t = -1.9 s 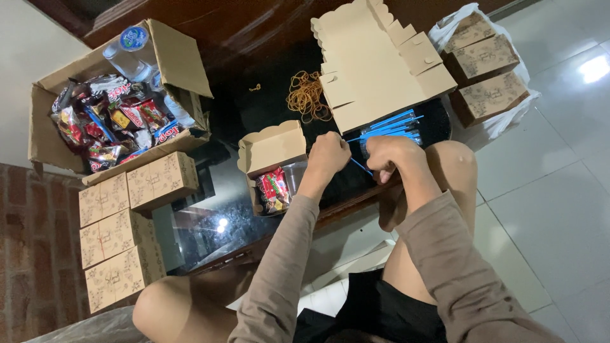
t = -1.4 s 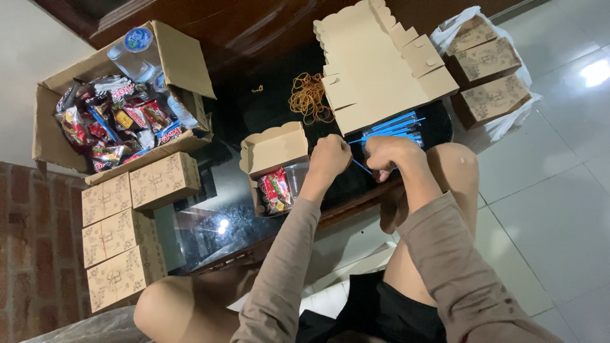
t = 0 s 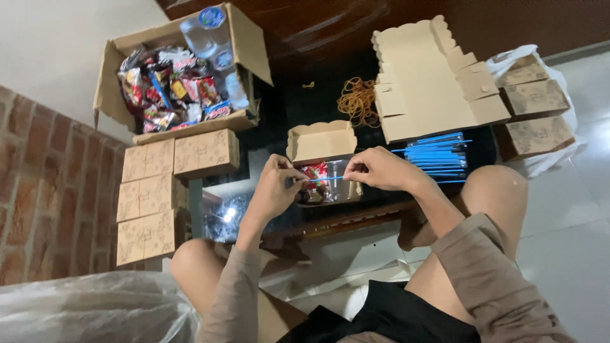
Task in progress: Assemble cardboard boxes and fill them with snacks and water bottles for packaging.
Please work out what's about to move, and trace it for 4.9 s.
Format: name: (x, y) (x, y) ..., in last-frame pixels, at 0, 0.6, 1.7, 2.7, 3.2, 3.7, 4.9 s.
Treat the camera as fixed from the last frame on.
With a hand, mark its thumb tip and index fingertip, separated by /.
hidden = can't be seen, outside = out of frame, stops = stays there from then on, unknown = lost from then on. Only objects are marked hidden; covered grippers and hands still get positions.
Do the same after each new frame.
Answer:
blue straw: (326, 179) (321, 195) (328, 203) (328, 203) (328, 203) hidden hidden
left hand: (302, 181)/(304, 179) (298, 201)/(302, 194) (303, 161)/(294, 159) (284, 168)/(290, 155) (287, 178)/(296, 165) (302, 207)/(296, 174) (310, 196)/(289, 167)
right hand: (346, 178)/(349, 181) (343, 195)/(345, 198) (342, 155)/(351, 149) (357, 154)/(365, 161) (367, 169)/(348, 154) (369, 192)/(343, 162) (349, 191)/(339, 147)

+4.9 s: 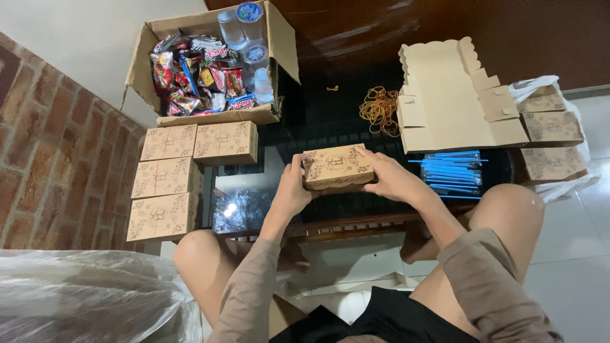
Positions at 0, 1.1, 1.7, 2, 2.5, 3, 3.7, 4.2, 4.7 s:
left hand: (326, 192)/(308, 162) (318, 193)/(312, 165) (318, 192)/(310, 163) (319, 191)/(309, 163) (317, 193)/(310, 168) (311, 195)/(310, 171) (318, 200)/(308, 174) (333, 187)/(337, 160) (313, 165)/(302, 140)
right hand: (364, 191)/(359, 149) (355, 189)/(353, 150) (351, 179)/(355, 151) (358, 177)/(358, 154) (356, 195)/(359, 162) (363, 187)/(360, 161) (344, 187)/(356, 165) (342, 178)/(336, 156) (343, 174)/(355, 137)

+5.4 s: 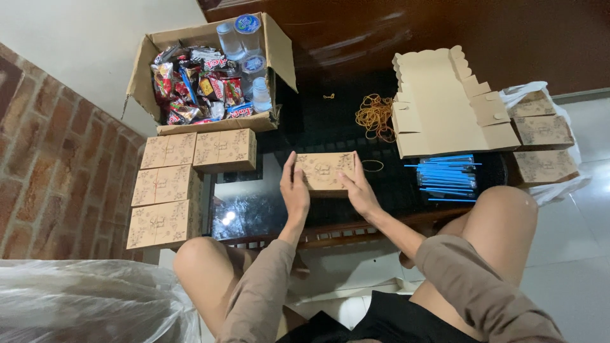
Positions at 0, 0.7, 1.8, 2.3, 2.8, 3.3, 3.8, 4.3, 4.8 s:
rubber band: (372, 166) (372, 166) (372, 166) (373, 164) (383, 168) (379, 176) (382, 187) (383, 188) (362, 197)
left hand: (297, 170)/(293, 151) (290, 170)/(286, 151) (379, 199)/(379, 181) (378, 189)/(376, 175) (389, 194)/(381, 186) (390, 197)/(387, 193) (407, 236)/(398, 205) (384, 222)/(383, 210) (320, 212)/(339, 214)
right hand: (337, 173)/(353, 151) (330, 172)/(345, 148) (377, 159)/(373, 151) (372, 160)/(378, 166) (371, 156)/(367, 152) (358, 160)/(365, 170) (356, 144)/(355, 148) (334, 163)/(334, 166) (332, 156)/(338, 160)

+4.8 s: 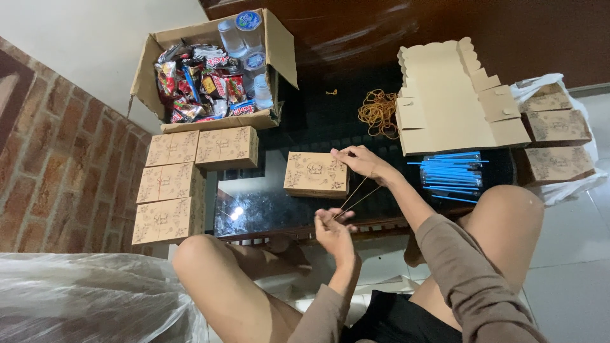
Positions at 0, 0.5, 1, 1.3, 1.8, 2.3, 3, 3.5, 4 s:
patterned cardboard snack box: (316, 173) (318, 175) (324, 168) (326, 165) (331, 159) (349, 170) (339, 164) (333, 162) (333, 162)
rubber band: (357, 195) (359, 197) (362, 197) (355, 194) (331, 164) (339, 171) (335, 161) (332, 161) (330, 158)
left hand: (317, 210)/(337, 212) (299, 217)/(321, 210) (332, 170)/(320, 192) (334, 170)/(323, 180) (332, 172)/(306, 169) (339, 186)/(305, 156) (335, 174)/(316, 162) (325, 169)/(303, 167) (325, 170)/(297, 162)
right hand: (330, 154)/(338, 157) (330, 163)/(339, 172) (338, 166)/(352, 171) (336, 162)/(341, 154) (344, 145)/(345, 145) (343, 149)/(348, 151) (346, 150)/(343, 149) (340, 148)/(346, 147) (356, 146)/(358, 143)

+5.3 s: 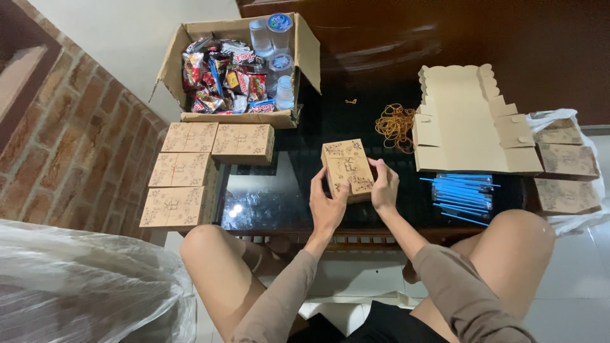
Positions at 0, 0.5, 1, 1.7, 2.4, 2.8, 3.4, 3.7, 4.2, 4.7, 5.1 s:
patterned cardboard snack box: (347, 169) (348, 168) (348, 168) (350, 170) (347, 169) (334, 172) (265, 161) (260, 155) (149, 114) (157, 123) (168, 122)
rubber band: (347, 164) (347, 163) (347, 165) (349, 167) (346, 166) (332, 170) (259, 157) (256, 152) (143, 111) (152, 120) (165, 119)
left hand: (348, 183)/(327, 166) (349, 184)/(328, 172) (349, 184)/(330, 180) (330, 166)/(316, 155) (320, 176)/(320, 167) (304, 179)/(305, 169) (224, 157)/(234, 152) (227, 145)/(239, 147) (126, 125)/(120, 120) (131, 125)/(149, 131) (140, 125)/(161, 128)
right hand: (374, 161)/(361, 158) (375, 164)/(366, 164) (376, 165)/(371, 170) (382, 171)/(404, 170) (368, 179)/(378, 164) (354, 183)/(363, 165) (278, 168)/(296, 157) (276, 171)/(297, 163) (167, 117)/(184, 101) (168, 124)/(185, 108) (183, 128)/(198, 115)

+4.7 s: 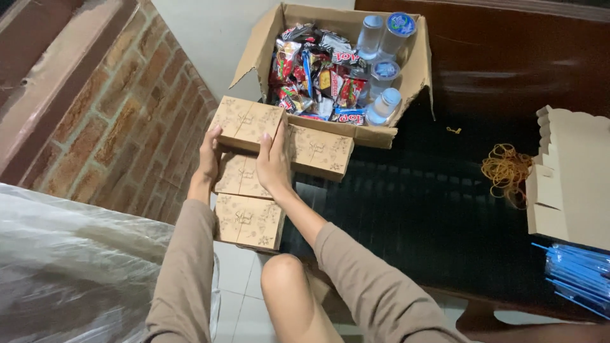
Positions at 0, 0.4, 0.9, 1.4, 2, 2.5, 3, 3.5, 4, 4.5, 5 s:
patterned cardboard snack box: (247, 124) (259, 126) stops
rubber band: (243, 121) (258, 122) (257, 126) stops
flat cardboard box blank: (577, 173) (577, 173) (577, 173) (577, 173) (577, 173) (563, 175) (562, 171) (569, 170) (569, 171) (577, 178) (569, 175)
left hand: (219, 123)/(226, 125) (230, 125)/(242, 126) (199, 122)/(225, 144) (206, 124)/(218, 144) (440, 144)/(444, 154) (548, 227)/(555, 214) (531, 207)/(542, 205) (573, 233)/(556, 181) (551, 220)/(546, 192) (550, 199)/(566, 187) (564, 226)/(585, 199)
right hand: (266, 133)/(283, 114) (280, 139)/(295, 123) (282, 142)/(298, 126) (295, 147)/(305, 130) (530, 187)/(551, 158) (564, 254)/(590, 216) (569, 225)/(574, 209) outside/(593, 215) outside (588, 231)/(594, 197) (563, 223)/(570, 213)

